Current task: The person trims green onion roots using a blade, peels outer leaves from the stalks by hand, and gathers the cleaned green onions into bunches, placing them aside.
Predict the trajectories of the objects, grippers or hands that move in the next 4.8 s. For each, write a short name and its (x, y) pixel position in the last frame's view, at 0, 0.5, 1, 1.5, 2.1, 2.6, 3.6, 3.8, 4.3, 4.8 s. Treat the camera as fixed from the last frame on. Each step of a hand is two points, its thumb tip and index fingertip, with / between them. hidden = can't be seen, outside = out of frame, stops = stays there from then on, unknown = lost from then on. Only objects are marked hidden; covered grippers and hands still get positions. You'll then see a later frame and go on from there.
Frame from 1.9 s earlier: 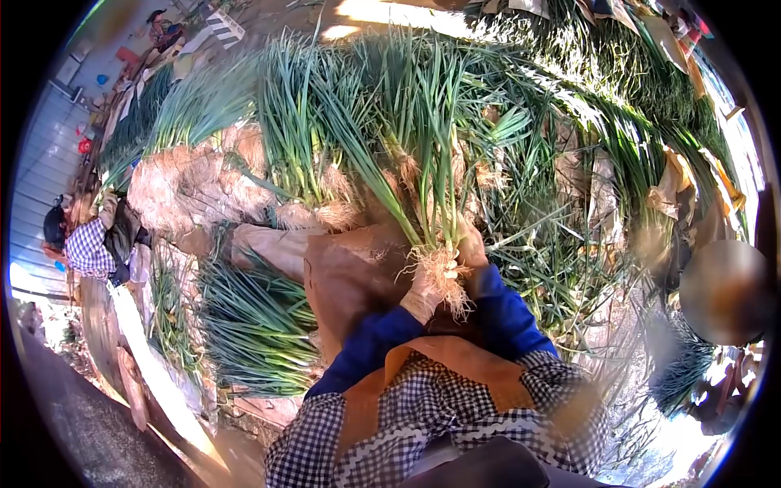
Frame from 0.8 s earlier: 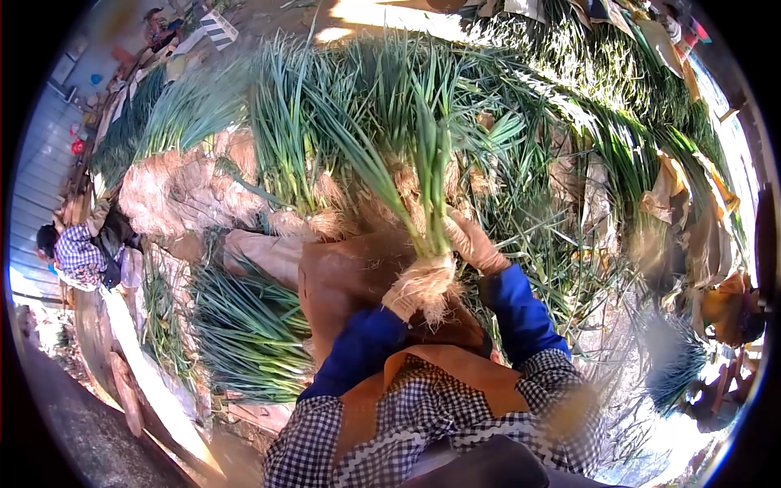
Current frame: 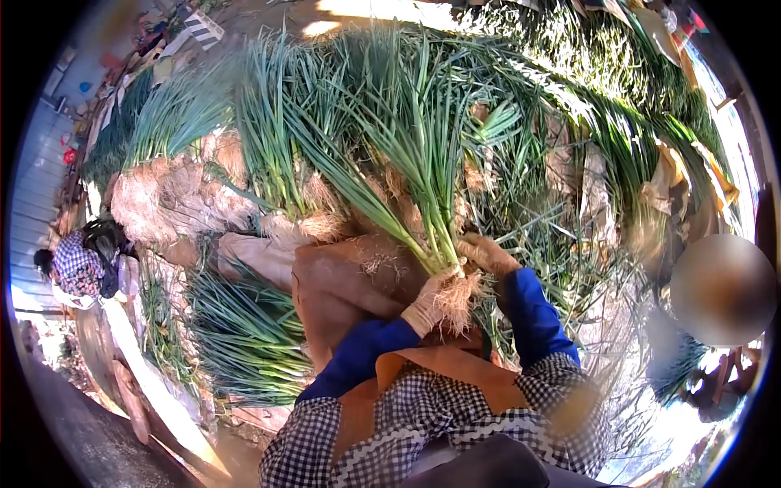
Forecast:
large bunch of green onions: (427, 217) (421, 224) (415, 221) (418, 221) (421, 217) (427, 215) (416, 214) (421, 209) (210, 100) (389, 209)
left hand: (452, 266)/(464, 262) (438, 264)/(448, 256) (433, 272)/(445, 265) (434, 270)/(447, 263) (439, 266)/(452, 260) (443, 264)/(446, 267) (437, 261)/(446, 263) (440, 260)/(445, 257) (237, 152)/(264, 124) (434, 250)/(443, 247)
right hand: (458, 243)/(460, 234) (500, 256)/(494, 270) (453, 220)/(433, 227) (507, 272)/(513, 268) (497, 271)/(499, 269) (444, 238)/(450, 237) (484, 227)/(483, 233) (450, 245)/(453, 242) (426, 151)/(438, 147) (469, 243)/(452, 234)

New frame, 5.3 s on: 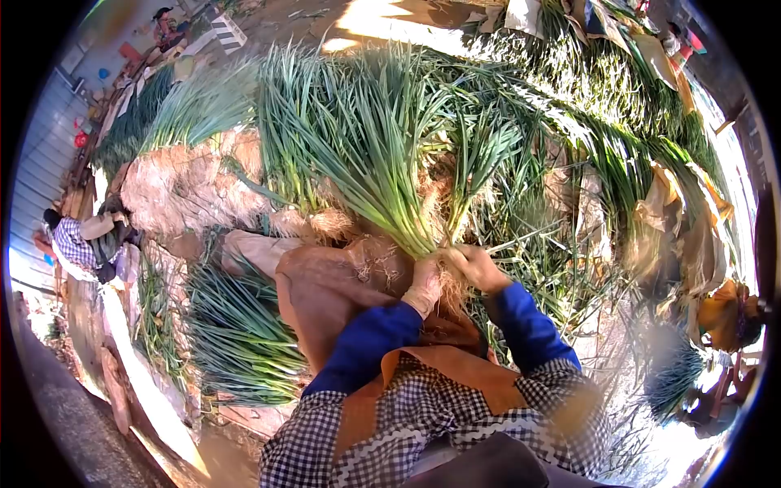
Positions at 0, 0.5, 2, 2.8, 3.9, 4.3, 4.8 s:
right hand: (455, 255)/(455, 261) (446, 211)/(464, 213) (545, 277)/(550, 284) (467, 270)/(466, 264) (454, 251)/(451, 250) (470, 226)/(461, 226) (441, 225)/(449, 217)

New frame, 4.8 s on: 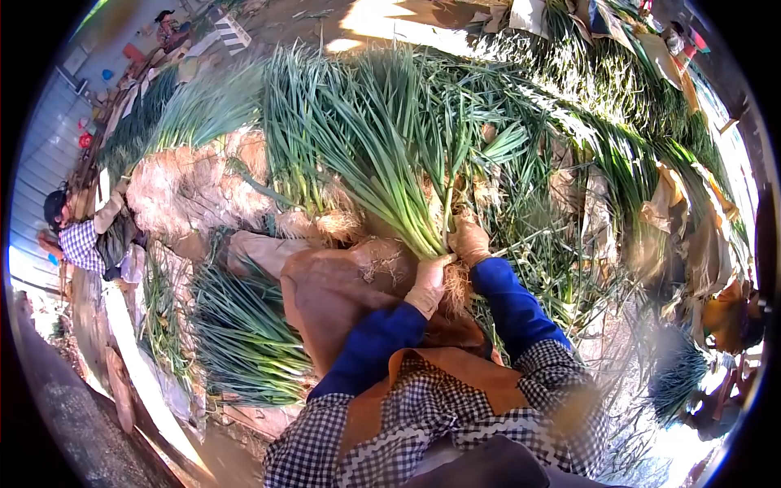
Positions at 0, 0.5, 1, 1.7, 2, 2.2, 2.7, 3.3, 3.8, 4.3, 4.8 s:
large bunch of green onions: (403, 207) (404, 213) (404, 213) (296, 150) (272, 151) (334, 158) (371, 182) (418, 238) (420, 238) (418, 238) (424, 236)
left hand: (449, 251)/(450, 247) (450, 259)/(457, 259) (439, 252)/(454, 248) (324, 223)/(344, 209) (313, 199)/(330, 183) (360, 198)/(376, 187) (401, 241)/(419, 234) (469, 289)/(480, 290) (468, 290)/(477, 290) (465, 288)/(474, 286) (463, 288)/(478, 281)
right hand: (448, 227)/(455, 219) (458, 234)/(466, 240) (543, 272)/(550, 265) (453, 216)/(453, 209) (505, 256)/(506, 239) (548, 296)/(554, 282) (486, 238)/(493, 241) (480, 241)/(477, 245) (485, 241)/(482, 253) (512, 264)/(499, 275) (563, 301)/(564, 306)

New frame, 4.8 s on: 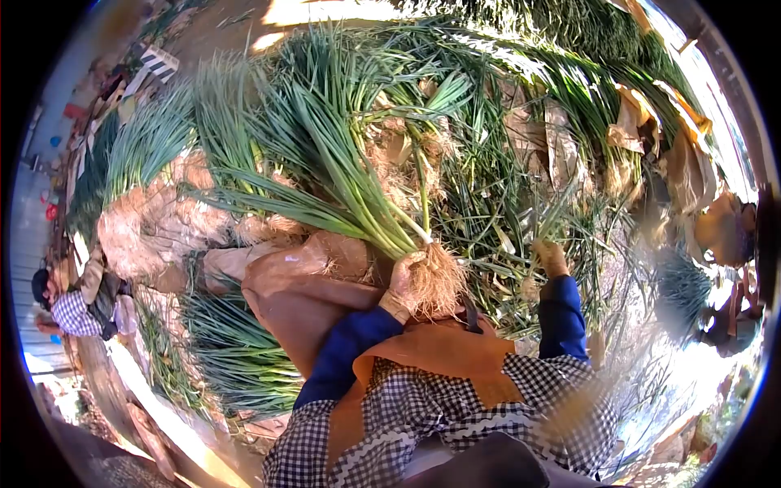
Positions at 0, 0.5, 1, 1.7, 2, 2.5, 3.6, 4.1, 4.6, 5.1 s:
large bunch of green onions: (369, 210) (369, 201) (381, 207) (387, 203) (387, 201) (398, 214) (371, 218) (374, 215) (354, 226) (278, 269)
left hand: (422, 254)/(437, 243) (426, 251)/(434, 249) (426, 250)/(436, 245) (410, 248)/(430, 238) (406, 249)/(423, 241) (430, 258)/(448, 247) (422, 253)/(438, 248) (422, 253)/(437, 251) (410, 255)/(429, 252) (300, 277)/(319, 260)
right hand: (541, 242)/(544, 247) (421, 191)/(425, 184) (546, 229)/(533, 235) (463, 289)/(452, 290) (532, 251)/(537, 255) (486, 210)/(481, 214) (516, 276)/(523, 276) (450, 239)/(443, 244) (539, 262)/(543, 267) (432, 194)/(445, 160)

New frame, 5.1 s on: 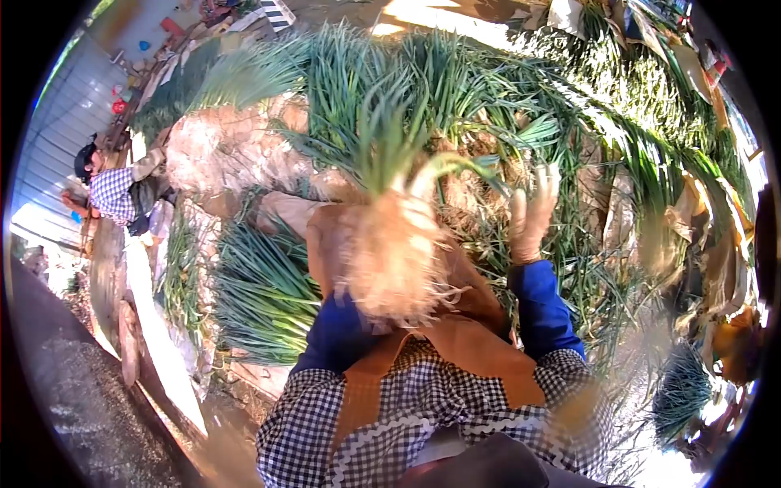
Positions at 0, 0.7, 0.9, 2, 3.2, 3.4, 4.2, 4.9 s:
large bunch of green onions: (390, 183) (131, 249) (112, 291) (268, 321) (263, 315) stops
small bunch of green onions: hidden hidden hidden (454, 96) (450, 166) (455, 166) (449, 167) (435, 151)
left hand: (384, 216)/(407, 207) (133, 284)/(134, 259) (148, 313)/(149, 293) (307, 331)/(294, 327) (475, 242)/(481, 243) (484, 247)/(490, 246) (477, 238)/(481, 236) (466, 211)/(474, 210)
right hand: (514, 191)/(532, 167) (356, 224)/(350, 228) (424, 180)/(421, 187) (454, 134)/(467, 129) (547, 264)/(552, 271) (488, 199)/(491, 203) (554, 258)/(559, 262) (462, 193)/(464, 189)

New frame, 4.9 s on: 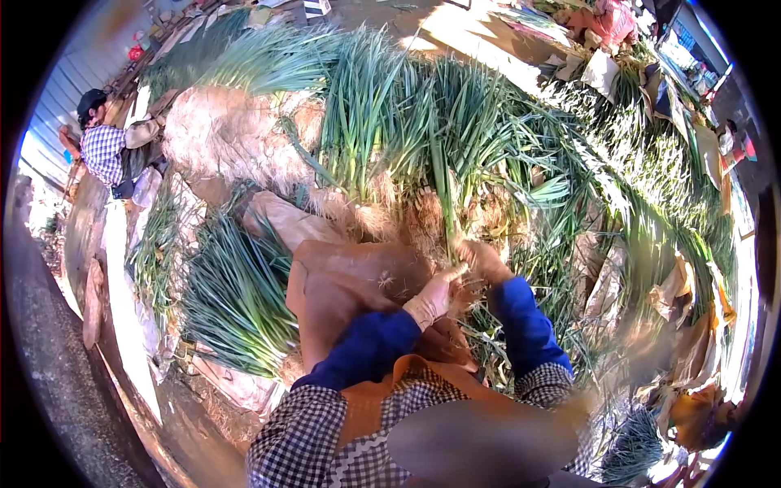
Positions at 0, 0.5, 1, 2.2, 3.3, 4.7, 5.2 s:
small bunch of green onions: (447, 201) (435, 200) (450, 220) (450, 230) (463, 239) (483, 240) (461, 234)
single green onion: hidden (504, 166) (484, 209) (488, 233) (490, 237) (518, 246) (488, 229)
left hand: (462, 264)/(469, 264) (447, 251)/(455, 252) (471, 289)/(473, 284) (462, 278)/(465, 274) (477, 289)/(471, 278) (470, 277)/(468, 289) (466, 280)/(474, 268)
right hand: (462, 245)/(463, 241) (500, 193)/(498, 197) (483, 245)/(486, 250) (473, 284)/(470, 288) (505, 296)/(511, 298) (473, 347)/(471, 340) (514, 264)/(509, 258)

